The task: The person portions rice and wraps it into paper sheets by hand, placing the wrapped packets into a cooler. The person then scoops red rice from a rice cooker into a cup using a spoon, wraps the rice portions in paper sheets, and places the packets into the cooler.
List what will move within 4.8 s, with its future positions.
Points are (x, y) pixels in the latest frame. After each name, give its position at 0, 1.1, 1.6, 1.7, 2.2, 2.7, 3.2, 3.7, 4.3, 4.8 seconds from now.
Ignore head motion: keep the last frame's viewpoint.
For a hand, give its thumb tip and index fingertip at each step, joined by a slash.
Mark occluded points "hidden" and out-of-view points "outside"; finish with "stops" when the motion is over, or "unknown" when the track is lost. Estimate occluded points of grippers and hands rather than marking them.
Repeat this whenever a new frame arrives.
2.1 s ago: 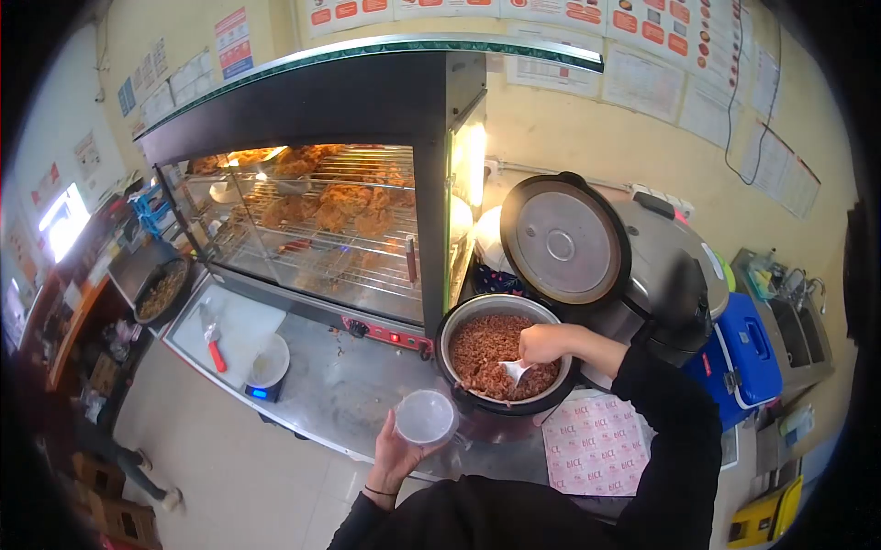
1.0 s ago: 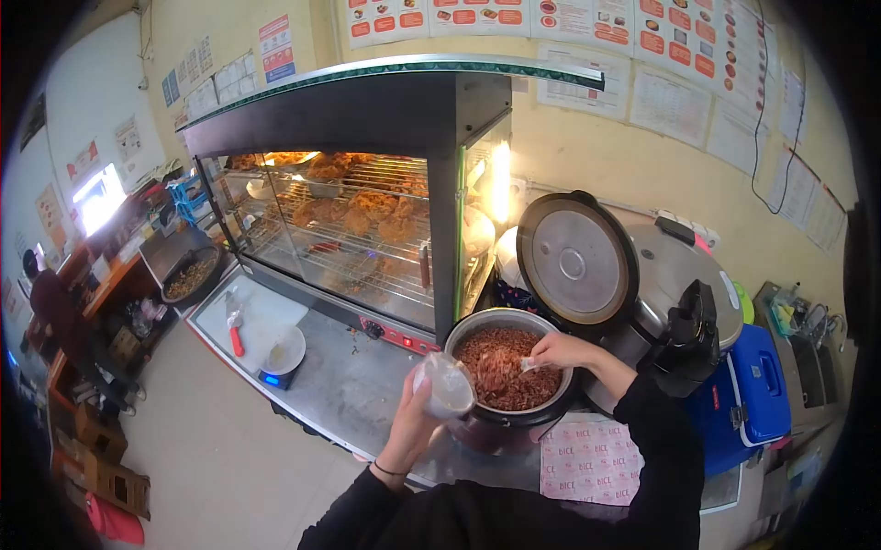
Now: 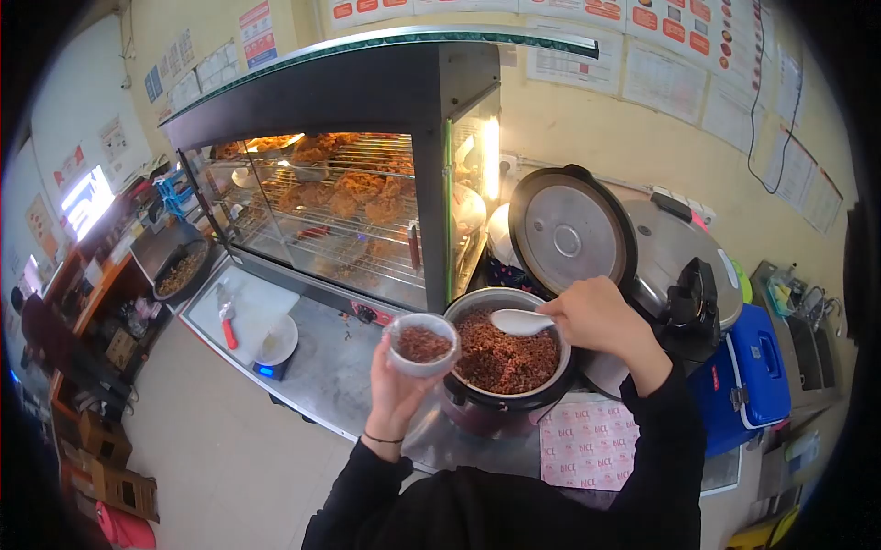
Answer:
white rice spoon: (531, 322) (519, 374) (528, 370) (520, 373) (525, 321) (532, 289) (474, 304) (518, 343) (529, 335) (512, 313)
translucent plastic cup: (421, 346) (438, 391) (440, 390) (441, 388) (458, 339) (466, 325) (458, 323) (388, 365) (433, 349) (492, 323)
portion of red rice: (421, 344) (441, 392) (443, 391) (444, 389) (466, 336) (468, 321) (458, 324) (388, 362) (437, 347) (493, 317)
left hand: (385, 336)/(422, 325) (410, 382)/(426, 369) (414, 379)/(430, 366) (413, 379)/(431, 365) (448, 322)/(445, 310) (433, 318)/(467, 302) (419, 313)/(451, 295) (353, 362)/(384, 345) (412, 339)/(421, 322) (473, 309)/(481, 297)
right hand: (559, 322)/(544, 314) (519, 374)/(520, 376) (522, 370)/(523, 376) (518, 371)/(518, 376) (538, 333)/(533, 324) (551, 309)/(552, 312) (501, 304)/(503, 318) (531, 344)/(540, 345) (535, 329)/(545, 341) (541, 347)/(539, 325)

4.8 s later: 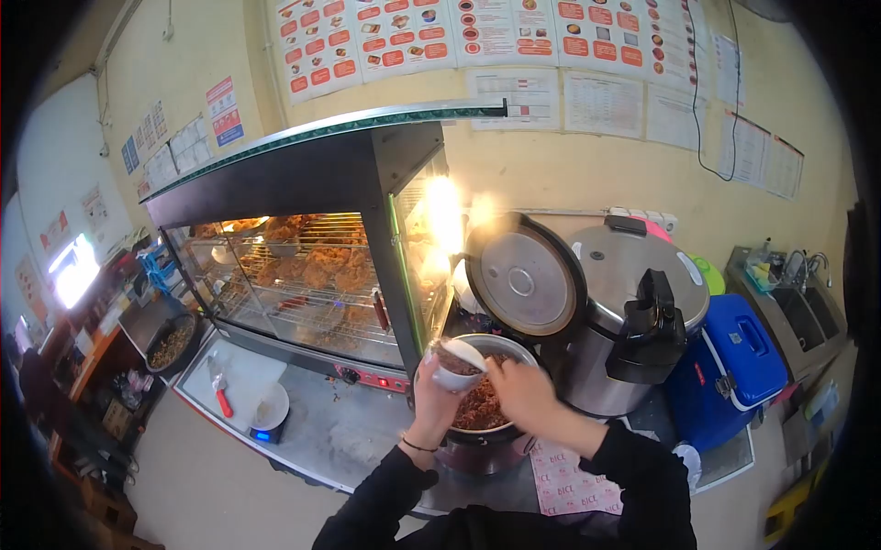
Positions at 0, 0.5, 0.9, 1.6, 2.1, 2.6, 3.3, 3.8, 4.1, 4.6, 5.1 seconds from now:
white rice spoon: (471, 356) (465, 356) (473, 331) (481, 367) (482, 378) (455, 352) (475, 407) (454, 351) (468, 328) (501, 375) (503, 393)
translucent plastic cup: (456, 367) (447, 362) (442, 357) (384, 371) (383, 380) (416, 368) (378, 371) (420, 361) (413, 362) (395, 371) (603, 477)
portion of red rice: (456, 362) (447, 363) (442, 352) (385, 367) (384, 376) (419, 363) (380, 368) (422, 356) (416, 358) (397, 369) (599, 475)
left hand: (435, 357)/(443, 346) (430, 361)/(428, 341) (416, 356)/(433, 339) (355, 374)/(375, 353) (355, 382)/(371, 361) (395, 371)/(399, 348) (355, 374)/(369, 357) (401, 364)/(401, 343) (388, 363)/(408, 344) (364, 367)/(396, 350) (572, 459)/(582, 455)
right hand: (503, 381)/(498, 362) (487, 356)/(497, 377) (496, 339)/(503, 359) (489, 367)/(500, 372) (495, 382)/(506, 392) (481, 379)/(475, 365) (484, 406)/(495, 411) (479, 374)/(475, 359) (480, 347)/(484, 357) (514, 369)/(523, 380) (624, 453)/(593, 462)

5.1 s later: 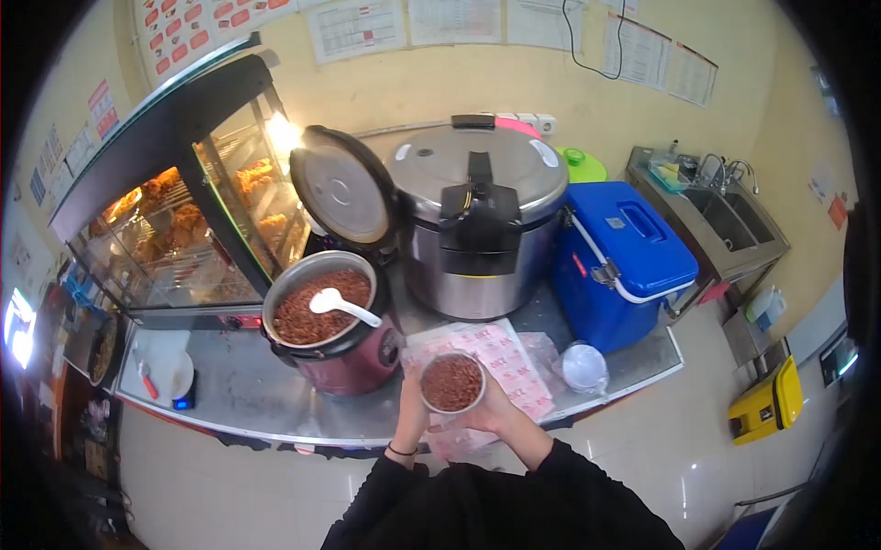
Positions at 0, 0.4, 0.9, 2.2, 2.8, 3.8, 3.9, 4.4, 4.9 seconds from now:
translucent plastic cup: (452, 384) (498, 349) (468, 379) (556, 345) stops
pink printed rice wrapping paper: (485, 375) (485, 375) (485, 375) (476, 399) (480, 417) (481, 412) (481, 410) (470, 392) (471, 392)
portion of red rice: (452, 382) (490, 355) hidden (476, 388) hidden hidden hidden hidden hidden
left hand: (415, 366)/(432, 361) (469, 425)/(447, 400) (469, 426)/(438, 399) (468, 363)/(459, 337) (496, 414)/(486, 383) (469, 381)/(471, 369) (470, 378)/(473, 358) (449, 412)/(449, 396) (453, 405)/(453, 390)
right hand: (474, 356)/(438, 367) (500, 346)/(488, 334) (467, 393)/(470, 359) (512, 353)/(503, 339) (518, 361)/(514, 361) (495, 411)/(480, 395) (496, 406)/(478, 390) (509, 396)/(499, 385) (499, 392)/(492, 374)

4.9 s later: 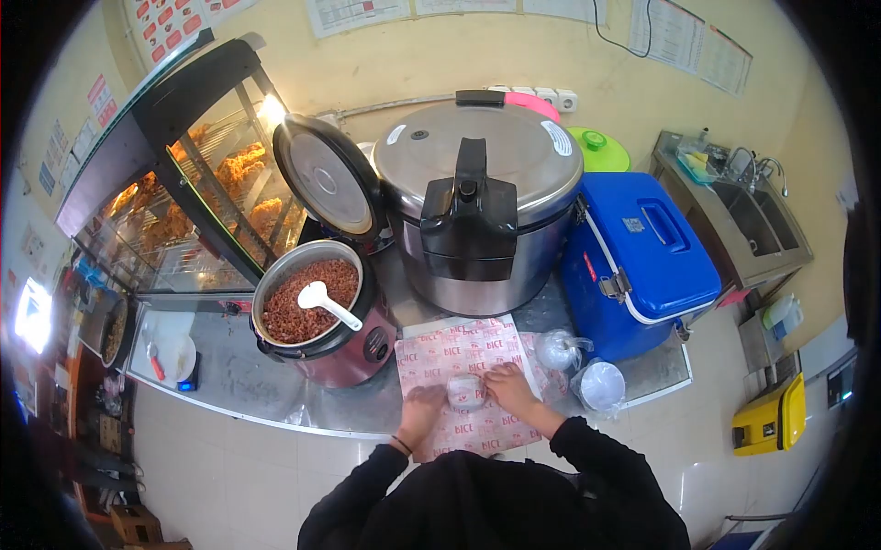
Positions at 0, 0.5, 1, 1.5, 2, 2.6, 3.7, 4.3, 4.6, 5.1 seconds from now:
white rice spoon: (328, 302) (328, 302) (328, 302) (328, 302) (328, 302) (328, 302) (328, 302) (328, 298) (338, 278) (334, 305)
translucent plastic cup: (557, 349) (557, 349) (557, 349) (557, 349) (557, 349) (557, 349) (530, 347) (313, 412) (288, 397) (275, 384)
pink printed rice wrapping paper: (464, 390) (463, 375) (478, 365) (478, 351) (638, 202) (626, 198) stops
left hand: (442, 406)/(444, 390) (448, 388)/(446, 370) (451, 378)/(462, 348) (488, 394)/(471, 339) (455, 424)/(443, 393) (442, 414)/(430, 385) (449, 399)/(432, 375) (285, 424)/(313, 396) (260, 410)/(284, 385) (250, 394)/(273, 372)
right hand: (490, 396)/(485, 377) (470, 379)/(471, 370) (485, 346)/(476, 339) (491, 333)/(478, 327) (630, 179)/(665, 173) (591, 299)/(606, 277) (555, 337)/(552, 335) (332, 298)/(345, 292) (339, 265)/(339, 268) (324, 309)/(326, 308)

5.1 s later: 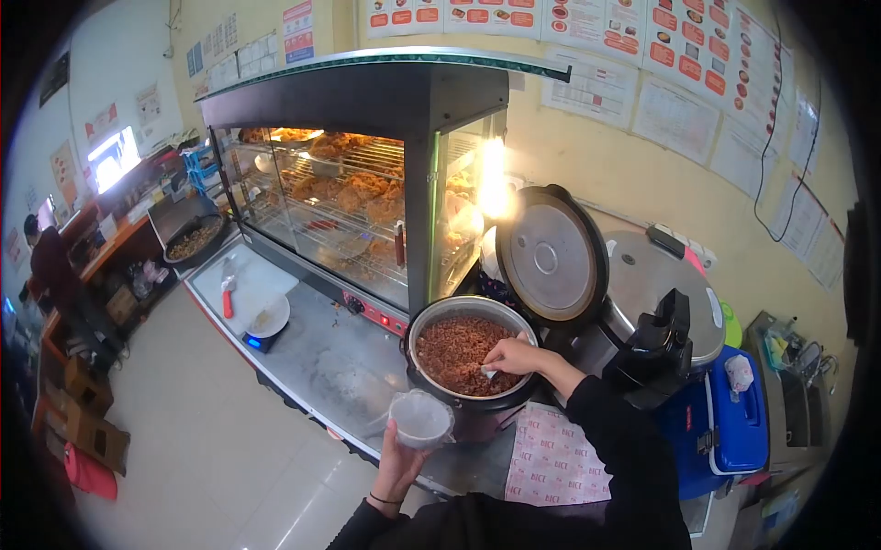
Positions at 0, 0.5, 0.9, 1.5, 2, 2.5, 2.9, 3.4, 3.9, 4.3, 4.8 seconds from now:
white rice spoon: (493, 367) (499, 345) (476, 306) (501, 324) (491, 354) (492, 311) (496, 308) (469, 330) (461, 354) (488, 361) (464, 322)
translucent plastic cup: (420, 419) (417, 359) (463, 333) (414, 351) (403, 398) (452, 343) (458, 329) (458, 334) (394, 324) (412, 336) (455, 332)
portion of red rice: hidden (474, 353) (460, 321) (407, 345) (398, 395) (455, 337) (453, 322) (451, 323) (390, 317) (410, 330) (452, 323)
left hand: (389, 417)/(416, 404) (405, 354)/(395, 335) (434, 318)/(455, 307) (376, 344)/(405, 326) (371, 393)/(393, 377) (438, 323)/(433, 312) (423, 323)/(448, 305) (419, 326)/(446, 309) (360, 324)/(383, 302) (386, 330)/(394, 313) (446, 322)/(435, 308)
right hand: (489, 369)/(486, 367) (501, 345)/(498, 344) (504, 316)/(498, 308) (518, 315)/(514, 317) (491, 358)/(491, 353) (509, 327)/(502, 312) (539, 328)/(520, 313) (517, 333)/(492, 327) (477, 355)/(472, 353) (494, 356)/(493, 356) (490, 358)/(484, 332)

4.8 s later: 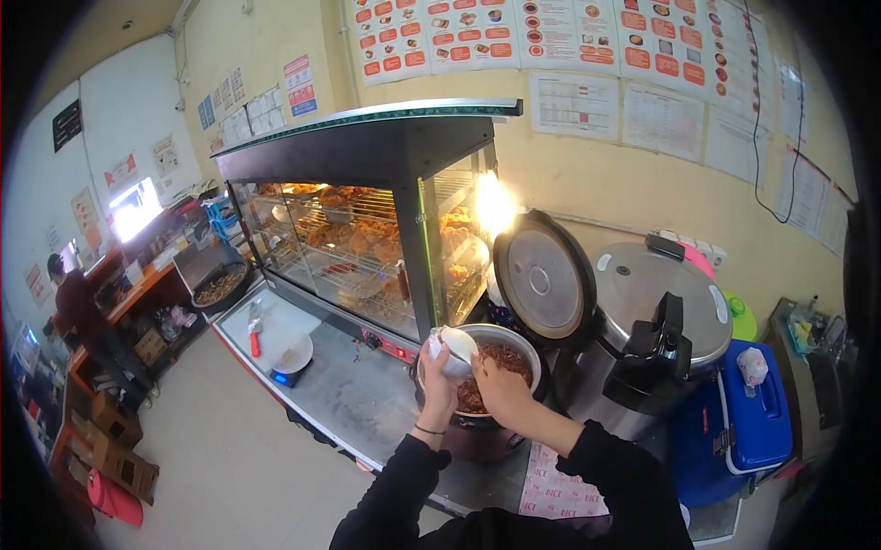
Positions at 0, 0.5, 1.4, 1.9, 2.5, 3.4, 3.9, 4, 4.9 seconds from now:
white rice spoon: (464, 346) (460, 344) (458, 334) (460, 325) (492, 368) (510, 379) stops
translucent plastic cup: (452, 355) (447, 348) (443, 340) (447, 339) (418, 358) (592, 471) (596, 474) (609, 469) (652, 474)
portion of red rice: (452, 348) (443, 341) (445, 337) (452, 339) (419, 352) (553, 460) (601, 491) stops
left hand: (443, 346)/(436, 336) (432, 348)/(429, 332) (431, 341)/(420, 324) (432, 342)/(426, 323) (389, 361)/(413, 342) (557, 537)/(562, 517) (554, 542)/(561, 522) (553, 542)/(560, 522) (581, 461)/(586, 448)
right hand: (485, 377)/(479, 354) (480, 345)/(483, 357) (479, 333)/(483, 341) (482, 325)/(482, 336) (505, 361)/(513, 362) (589, 486)/(600, 463) (596, 477)/(612, 457) (611, 471)/(623, 456) (615, 472)/(617, 456)

